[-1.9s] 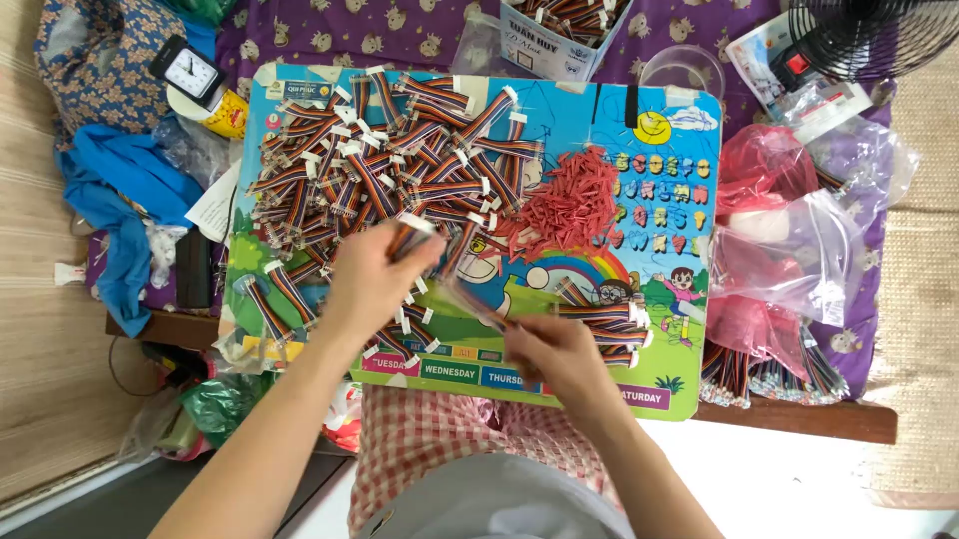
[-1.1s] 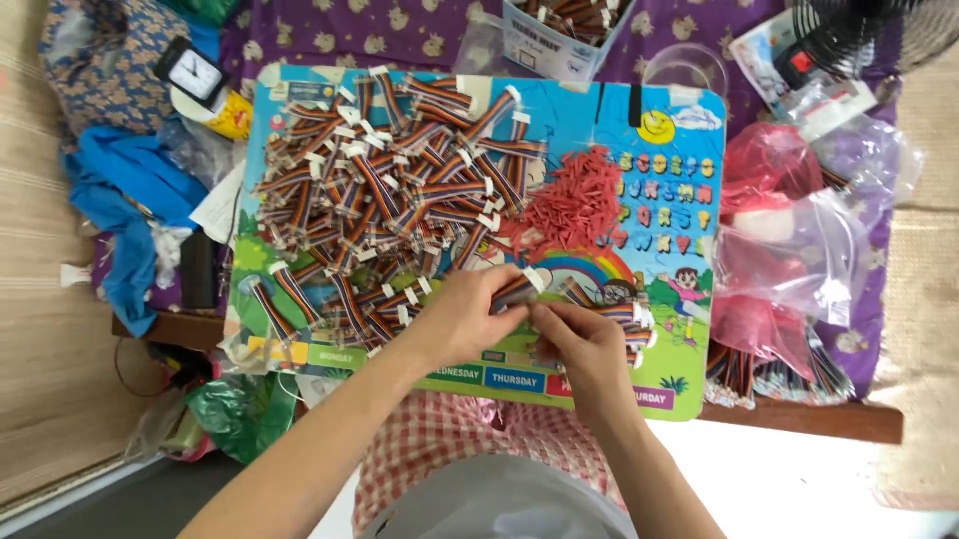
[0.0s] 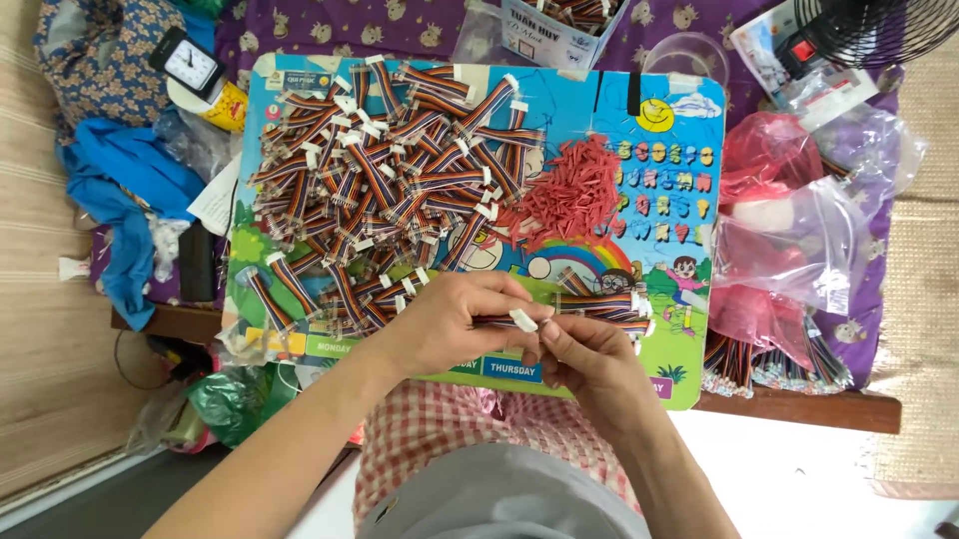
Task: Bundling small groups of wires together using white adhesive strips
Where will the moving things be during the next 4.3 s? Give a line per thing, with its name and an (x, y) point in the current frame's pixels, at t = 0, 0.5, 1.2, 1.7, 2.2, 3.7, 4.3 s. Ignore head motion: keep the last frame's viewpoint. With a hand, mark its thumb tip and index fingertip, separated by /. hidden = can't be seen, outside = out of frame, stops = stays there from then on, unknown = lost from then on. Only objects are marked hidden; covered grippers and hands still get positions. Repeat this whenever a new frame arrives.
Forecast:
ribbon cable with white connector: (502, 319) (509, 340) (449, 257) (476, 245) (507, 295) (505, 336) (421, 317)
ribbon cable with white connector: (527, 329) (526, 342) (597, 341) hidden hidden hidden hidden
ribbon cable with white connector: hidden hidden hidden (499, 353) (511, 328) (524, 338) (599, 351)
left hand: (533, 346)/(551, 315) (524, 351)/(539, 334) (465, 272)/(453, 267) (477, 264)/(476, 256) (514, 310)/(528, 289) (518, 345)/(529, 326) (423, 327)/(437, 313)
right hand: (546, 328)/(527, 344) (527, 342)/(509, 354) (651, 323)/(662, 336) (542, 329)/(537, 322) (530, 318)/(523, 313) (528, 338)/(516, 342) (657, 331)/(643, 342)

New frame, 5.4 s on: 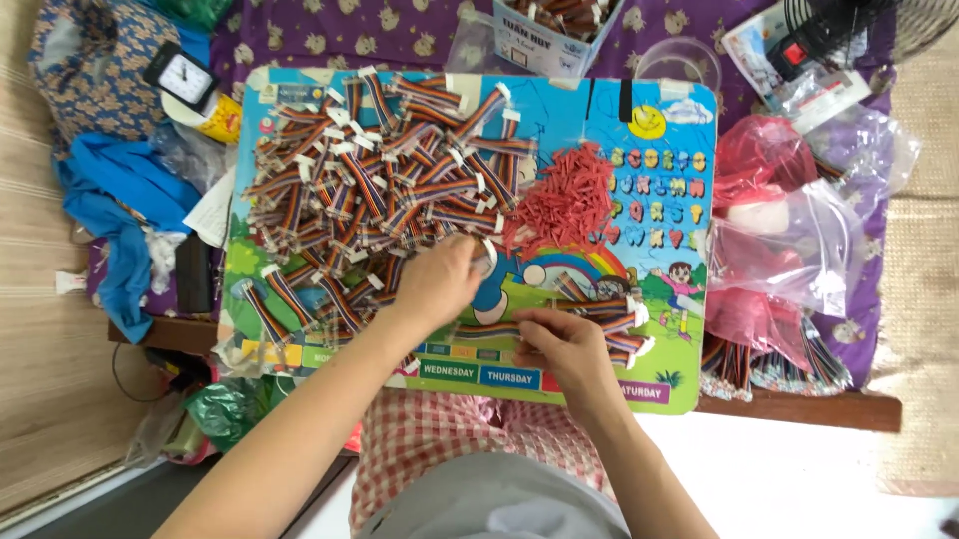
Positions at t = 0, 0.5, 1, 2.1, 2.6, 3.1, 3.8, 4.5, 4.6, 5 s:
ribbon cable with white connector: (477, 258) (498, 267) (500, 315) (488, 321) (494, 336) (382, 304) (462, 339) (510, 262) (507, 248) (511, 260)
ribbon cable with white connector: (489, 329) (488, 329) (505, 338) (513, 330) (513, 341) (592, 359) hidden hidden hidden hidden
left hand: (473, 268)/(473, 256) (505, 291)/(492, 281) (512, 320)/(518, 312) (513, 339)/(525, 312) (511, 343)/(491, 373) (397, 322)/(387, 299) (442, 335)/(462, 338) (502, 273)/(513, 260) (504, 265)/(508, 249) (498, 266)/(513, 255)
right hand: (522, 329)/(516, 316) (516, 325)/(510, 316) (528, 326)/(513, 331) (520, 332)/(505, 344) (509, 347)/(497, 366) (638, 333)/(631, 351) (513, 340)/(500, 339) (530, 351)/(528, 331) (529, 352)/(526, 333) (526, 353)/(531, 326)

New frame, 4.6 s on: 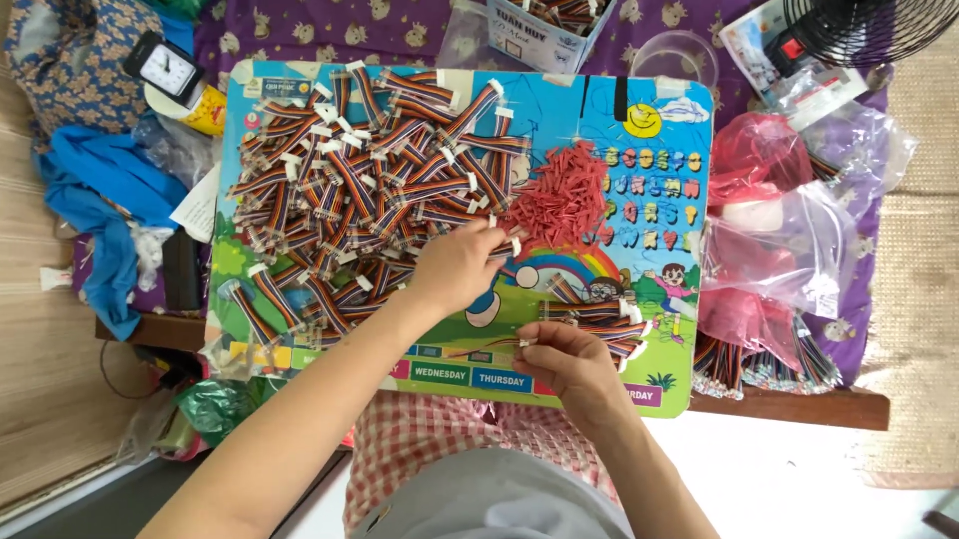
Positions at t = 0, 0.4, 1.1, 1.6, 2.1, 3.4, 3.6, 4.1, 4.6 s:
ribbon cable with white connector: (502, 249) (505, 261) (500, 336) (487, 332) (482, 332) (495, 349) (449, 280) (331, 201) (460, 272)
ribbon cable with white connector: (482, 344) (486, 340) (501, 345) (504, 339) (508, 334) (513, 350) (553, 354) (594, 340) hidden
left hand: (498, 266)/(503, 249) (493, 267)/(508, 255) (497, 346)/(513, 338) (510, 346)/(520, 323) (510, 342)/(519, 315) (519, 357)/(529, 344) (475, 303)/(470, 289) (359, 219)/(352, 225) (478, 293)/(461, 302)
right hand: (524, 355)/(522, 335) (521, 357)/(527, 329) (520, 349)/(529, 329) (520, 336)/(515, 338) (520, 335)/(509, 332) (517, 355)/(506, 363) (590, 351)/(585, 364) (640, 321)/(653, 380) (522, 353)/(517, 345)

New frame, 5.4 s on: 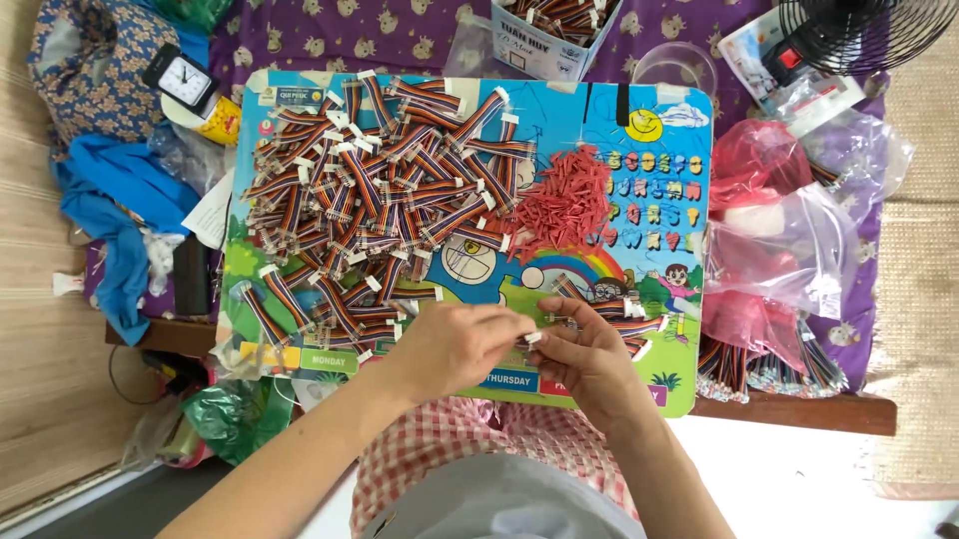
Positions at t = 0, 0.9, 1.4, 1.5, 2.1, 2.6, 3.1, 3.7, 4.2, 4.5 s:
ribbon cable with white connector: (512, 340) (495, 333) (496, 344) (499, 349) (439, 246) (476, 292) (511, 252) (526, 334) (525, 343) (525, 334)
ribbon cable with white connector: (527, 343) (522, 333) (518, 345) (520, 348) (555, 341) hidden hidden hidden hidden hidden
ribbon cable with white connector: hidden hidden hidden hidden hidden (511, 320) (514, 336) (542, 320) stops
left hand: (506, 335)/(529, 336) (533, 353)/(532, 325) (517, 354)/(524, 336) (520, 359)/(527, 341) (465, 258)/(448, 232) (499, 321)/(482, 320) (518, 269)/(508, 263) (524, 332)/(550, 324) (524, 331)/(548, 328) (519, 321)/(547, 320)
right hand: (540, 340)/(543, 306) (537, 334)/(527, 356) (525, 345)/(512, 356) (523, 348)/(507, 359) (593, 333)/(585, 350) (548, 316)/(543, 302) (555, 339)/(551, 329) (555, 325)/(550, 313) (561, 321)/(555, 311) (552, 324)/(548, 314)

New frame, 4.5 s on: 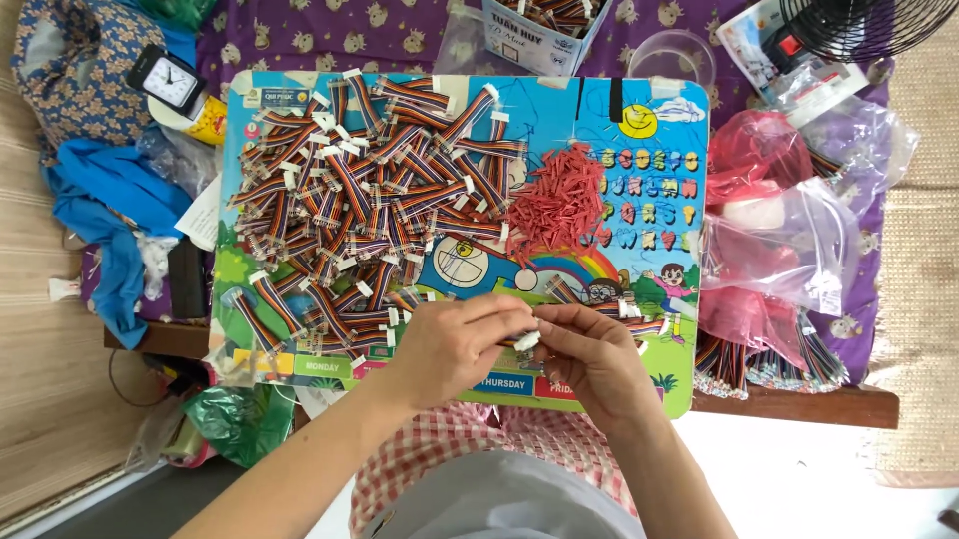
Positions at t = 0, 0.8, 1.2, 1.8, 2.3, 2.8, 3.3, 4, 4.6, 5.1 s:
ribbon cable with white connector: (511, 341) (492, 324) (489, 341) (492, 340) (425, 193) (437, 191) (513, 251) (524, 246) (497, 263) (507, 297)
ribbon cable with white connector: (529, 329) (520, 333) (511, 340) (532, 348) (577, 330) hidden hidden hidden hidden hidden
ribbon cable with white connector: hidden hidden hidden hidden (399, 149) (403, 154) (486, 335) (501, 323) (504, 303) (522, 300)
left hand: (506, 328)/(533, 328) (529, 363)/(542, 302) (503, 342)/(521, 330) (511, 350)/(517, 338) (434, 200)/(428, 197) (439, 204)/(438, 195) (520, 260)/(519, 261) (511, 259)/(517, 252) (510, 280)/(509, 282) (511, 311)/(524, 295)
right hand: (540, 329)/(537, 318) (534, 333)/(539, 309) (523, 340)/(519, 334) (538, 346)/(531, 376) (620, 313)/(626, 356) (564, 288)/(554, 281) (526, 328)/(521, 322) (543, 324)/(538, 317) (528, 305)/(525, 289) (530, 307)/(529, 291)

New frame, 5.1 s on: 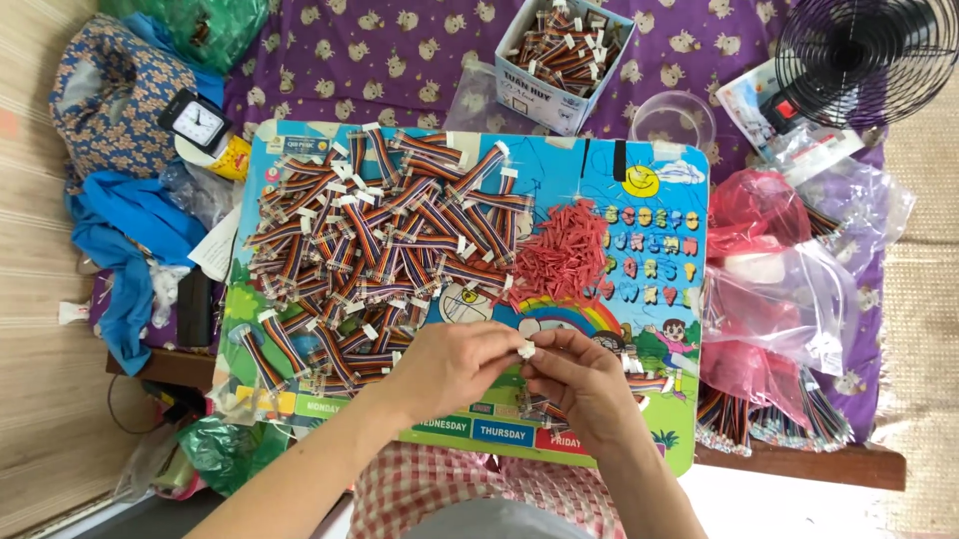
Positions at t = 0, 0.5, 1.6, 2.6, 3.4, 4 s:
ribbon cable with white connector: (511, 349) (515, 310) (508, 358) (503, 383) (456, 262) (495, 290)
ribbon cable with white connector: (526, 350) (489, 386) (517, 370) (522, 383) (538, 370) hidden
ribbon cable with white connector: hidden hidden (478, 277) (478, 277) (471, 282) (500, 369)
left hand: (514, 363)/(528, 347) (516, 321)/(517, 318) (525, 377)/(530, 349) (523, 394)/(533, 377) (458, 271)/(458, 265) (494, 300)/(485, 311)
right hand: (533, 357)/(533, 341) (529, 383)/(524, 369) (541, 374)/(531, 361) (527, 386)/(509, 378) (589, 377)/(622, 435) (532, 375)/(526, 360)

